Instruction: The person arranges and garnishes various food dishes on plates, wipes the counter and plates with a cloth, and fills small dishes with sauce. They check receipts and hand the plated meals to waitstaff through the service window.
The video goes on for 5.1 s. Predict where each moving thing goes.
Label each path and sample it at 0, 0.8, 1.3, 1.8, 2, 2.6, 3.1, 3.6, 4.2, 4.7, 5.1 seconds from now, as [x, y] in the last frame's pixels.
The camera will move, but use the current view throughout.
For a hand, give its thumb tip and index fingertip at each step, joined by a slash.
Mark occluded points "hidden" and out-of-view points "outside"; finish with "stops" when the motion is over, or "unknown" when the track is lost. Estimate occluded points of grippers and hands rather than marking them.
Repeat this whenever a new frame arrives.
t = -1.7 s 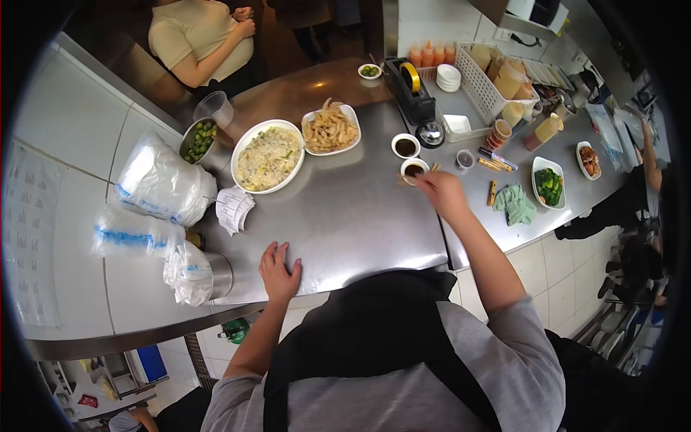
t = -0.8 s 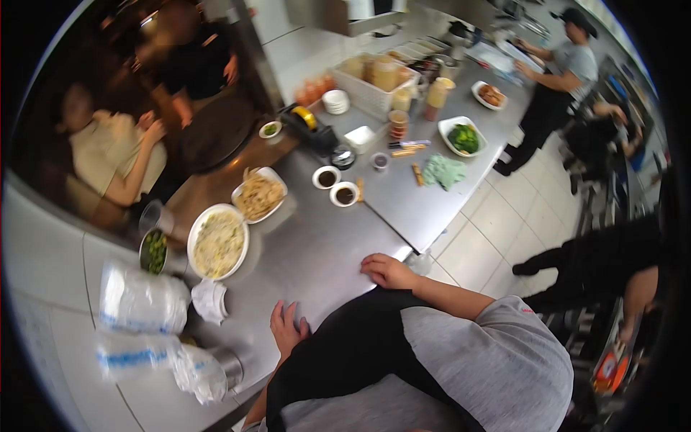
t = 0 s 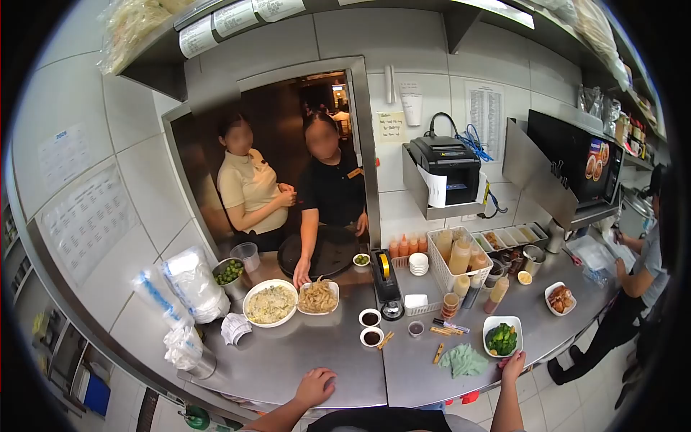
printed paper receipt: [197, 38] [197, 38] [198, 30] [339, 22] [434, 133] [442, 186] [478, 184] [453, 179] hidden hidden hidden
left hand: [334, 386]/[336, 377] [259, 172]/[257, 170] [213, 30]/[214, 27] [317, 28]/[317, 19] [410, 159]/[430, 113] [413, 239]/[431, 157] [453, 229]/[466, 155] [432, 220]/[437, 147] [278, 10]/outside [304, 90]/[312, 81] [366, 217]/[378, 215]
right hand: [519, 349]/[515, 352] [451, 379]/[452, 380] [429, 421]/[433, 421] [420, 425]/[423, 424] [456, 353]/[461, 350] [468, 234]/[466, 225] [499, 274]/[503, 266] [535, 228]/[538, 219] [427, 368]/[427, 369] [430, 358]/[430, 357] [426, 319]/[427, 318]

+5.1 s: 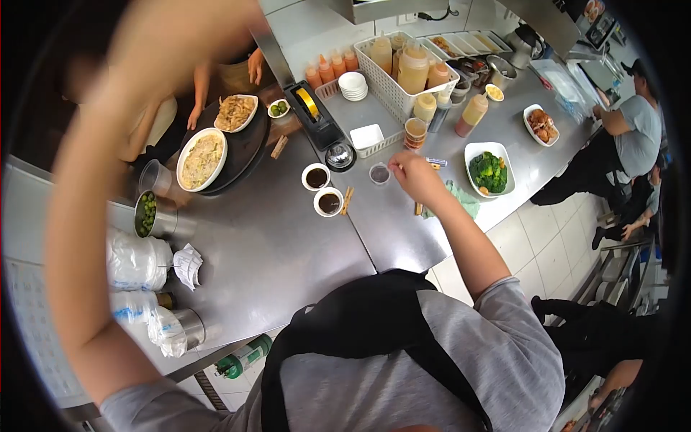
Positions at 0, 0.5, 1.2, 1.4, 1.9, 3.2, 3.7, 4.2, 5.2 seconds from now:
small rectangular white sauce dish: [366, 136] [373, 135] [365, 119] [403, 117] [419, 209] [384, 249] [335, 243] [295, 251] [235, 181]
squeeze bottle of red sauce: [472, 114] [472, 114] [472, 114] [472, 114] [472, 114] [460, 202] [377, 244] [355, 237] [396, 265]
pinch of chopped green onion: hidden hidden hidden [452, 33] [425, 204] [383, 247] [336, 239] hidden hidden
left hand: [233, 55]/[254, 41] [365, 144]/[362, 123] [359, 119]/[356, 116] [394, 113]/[392, 106] [410, 199]/[417, 195] [386, 264]/[376, 237] [340, 256]/[329, 225] [303, 262]/[291, 233] [248, 186]/[233, 176]
right hand: [395, 169]/[396, 167] [470, 72]/[471, 71] [433, 55]/[432, 54] [450, 38]/[448, 36] [438, 201]/[431, 194] [493, 174]/[474, 171] [366, 267]/[347, 235] [335, 262]/[303, 228] [381, 279]/[396, 250]

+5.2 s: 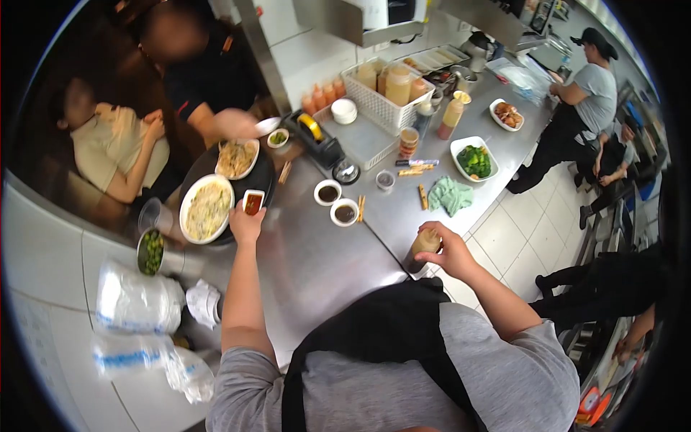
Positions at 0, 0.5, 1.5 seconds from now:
squeeze bottle of red sauce: [423, 247] [445, 115] [456, 117]
left hand: [263, 209]/[246, 202] [264, 203]/[245, 203] [317, 260]/[316, 258]
right hand: [417, 258]/[423, 229] [436, 122]/[443, 102] [446, 222]/[447, 212]

